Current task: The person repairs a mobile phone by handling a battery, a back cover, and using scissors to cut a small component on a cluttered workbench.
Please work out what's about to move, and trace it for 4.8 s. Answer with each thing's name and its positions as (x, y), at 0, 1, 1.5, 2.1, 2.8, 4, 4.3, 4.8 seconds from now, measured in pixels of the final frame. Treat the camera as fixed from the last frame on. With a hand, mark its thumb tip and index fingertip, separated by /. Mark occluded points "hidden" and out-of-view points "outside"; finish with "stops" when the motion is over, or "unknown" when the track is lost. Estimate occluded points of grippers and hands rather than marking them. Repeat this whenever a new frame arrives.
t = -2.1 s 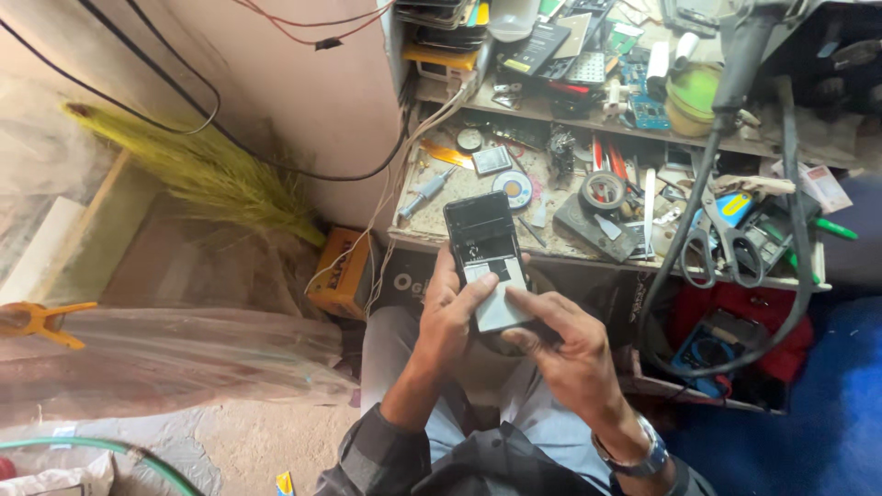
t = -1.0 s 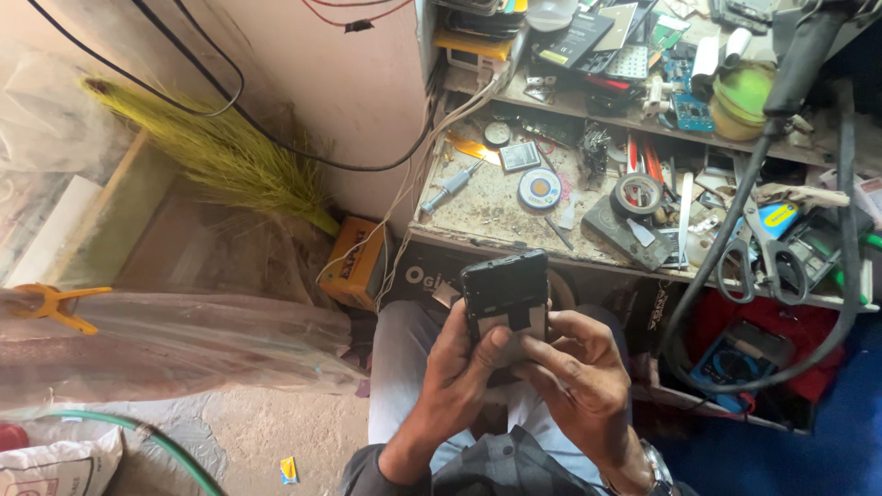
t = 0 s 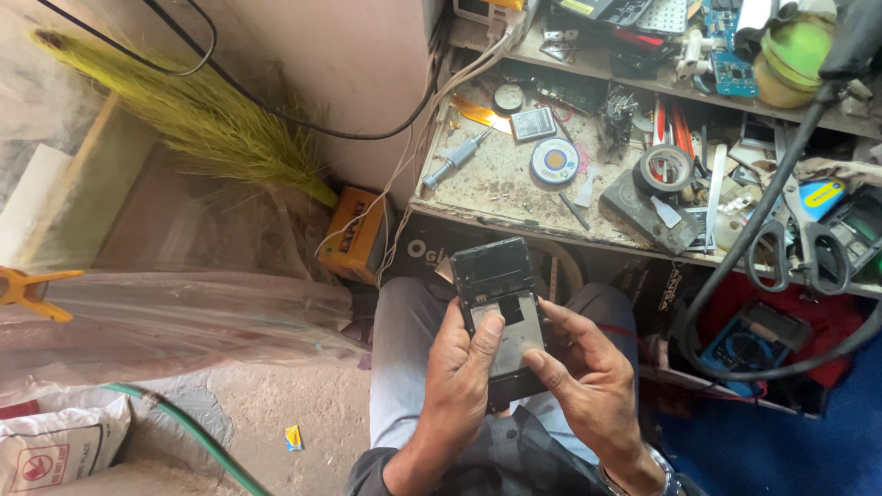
black phone with open back: (502, 320) (502, 322) (503, 320) (502, 320) (501, 320) (492, 320) (479, 289) (504, 243)
flat silver phone battery: (509, 332) (507, 334) (508, 333) (508, 335) (507, 333) (500, 332) (520, 312) (552, 280)
left hand: (492, 318)/(500, 298) (492, 315)/(502, 301) (493, 316)/(502, 301) (493, 316)/(503, 305) (490, 317)/(502, 305) (487, 318)/(488, 289) (500, 314)/(465, 259) (509, 243)/(493, 206)
right hand: (529, 359)/(538, 305) (529, 354)/(535, 312) (531, 354)/(538, 311) (530, 356)/(538, 313) (530, 356)/(537, 315) (522, 352)/(525, 304) (520, 336)/(493, 303) (572, 281)/(531, 265)

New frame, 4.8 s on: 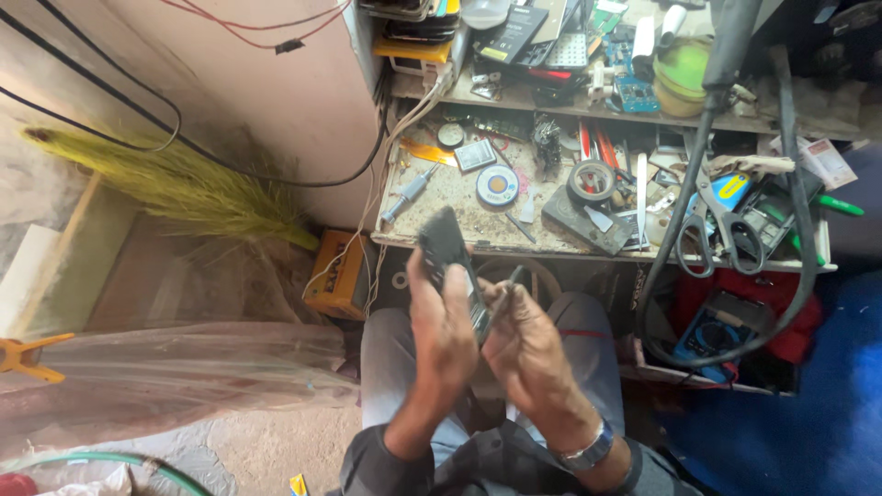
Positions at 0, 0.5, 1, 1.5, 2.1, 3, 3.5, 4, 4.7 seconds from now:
black phone with open back: (452, 269) (473, 195) (486, 194) (469, 198) stops
flat silver phone battery: (504, 296) (549, 282) (547, 273) (484, 324) (451, 365) (447, 379) (446, 388) (445, 383) (424, 378)
left hand: (453, 268)/(438, 236) (474, 175)/(454, 143) (484, 179)/(460, 143) (477, 328)/(479, 286) (443, 355)/(457, 339) (458, 384)/(462, 368) (441, 376)/(446, 369) (446, 383)/(448, 369) (427, 372)/(430, 356)
right hand: (522, 294)/(485, 285) (568, 290)/(562, 263) (571, 273)/(578, 252) (535, 258)/(538, 241) (518, 281)/(526, 274) (476, 385)/(468, 368) (507, 372)/(487, 359) (466, 391)/(466, 375) (543, 243)/(550, 234)

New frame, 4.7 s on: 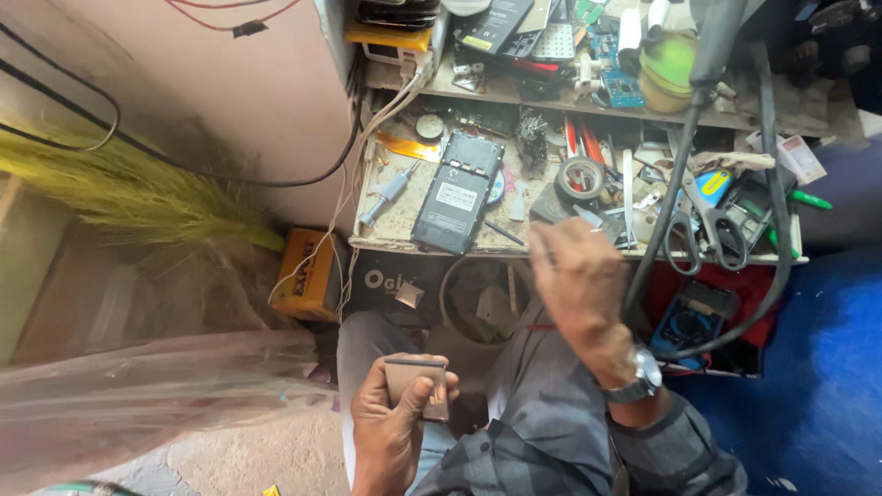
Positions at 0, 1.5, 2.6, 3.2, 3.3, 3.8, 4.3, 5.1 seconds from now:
flat silver phone battery: (416, 386) (454, 360) (455, 361) (461, 358) (462, 357) (453, 353) (450, 347) (434, 323)
thin dark metal stick tool: (504, 233) (504, 233) (504, 233) (504, 233) (504, 233) (504, 233) (504, 233) (494, 306)
small pale blade-like piece: (588, 216) (453, 354) (465, 351) (486, 340) (488, 337) (575, 203) (573, 206) (569, 211)
left hand: (420, 379)/(421, 361) (474, 359)/(461, 355) (472, 361)/(461, 354) (472, 360)/(463, 351) (472, 361)/(463, 351) (468, 359)/(458, 353) (465, 350)/(455, 339) (473, 332)/(437, 310)
right hand: (536, 237)/(542, 228) (462, 364)/(451, 346) (478, 353)/(470, 338) (496, 341)/(488, 322) (504, 334)/(496, 316) (590, 209)/(592, 203) (517, 233)/(520, 226) (520, 318)/(521, 307)

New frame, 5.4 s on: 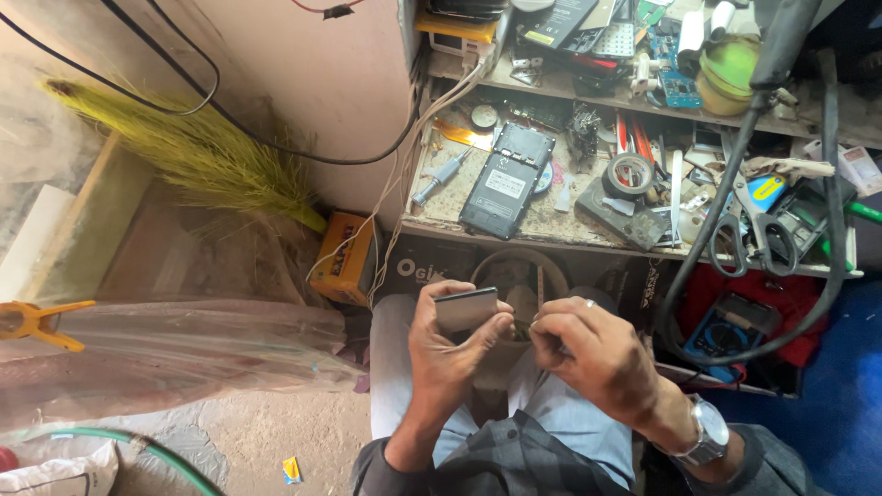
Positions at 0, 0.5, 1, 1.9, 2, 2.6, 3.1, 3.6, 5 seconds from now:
flat silver phone battery: (466, 309) (448, 307) (448, 312) (479, 345) stops
thin dark metal stick tool: (525, 325) (518, 320) (528, 320) (541, 333) (540, 333) (539, 340) (541, 344) (530, 345) (525, 341)
left hand: (503, 318)/(471, 290) (488, 314)/(455, 289) (485, 327)/(453, 293) (496, 372)/(484, 329) (496, 372)/(483, 330) (486, 359)/(488, 328) (488, 357)/(491, 334) (482, 356)/(484, 338) (477, 355)/(483, 337)
right hand: (539, 334)/(543, 321) (531, 337)/(537, 317) (546, 330)/(547, 314) (521, 342)/(510, 323) (523, 343)/(511, 324) (524, 348)/(512, 332) (523, 356)/(511, 337) stops

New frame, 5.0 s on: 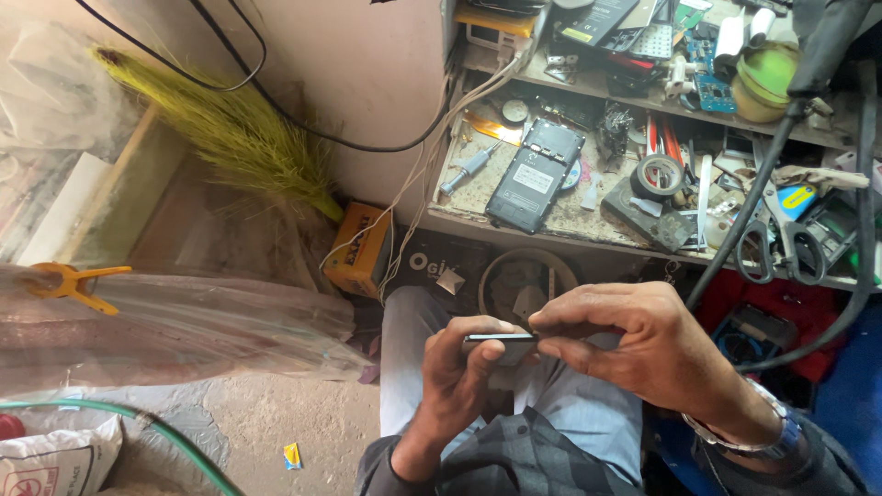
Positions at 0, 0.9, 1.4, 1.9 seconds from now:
right hand: (548, 354)/(539, 322) (543, 348)/(542, 332) (540, 350)/(539, 334) (541, 355)/(538, 341)

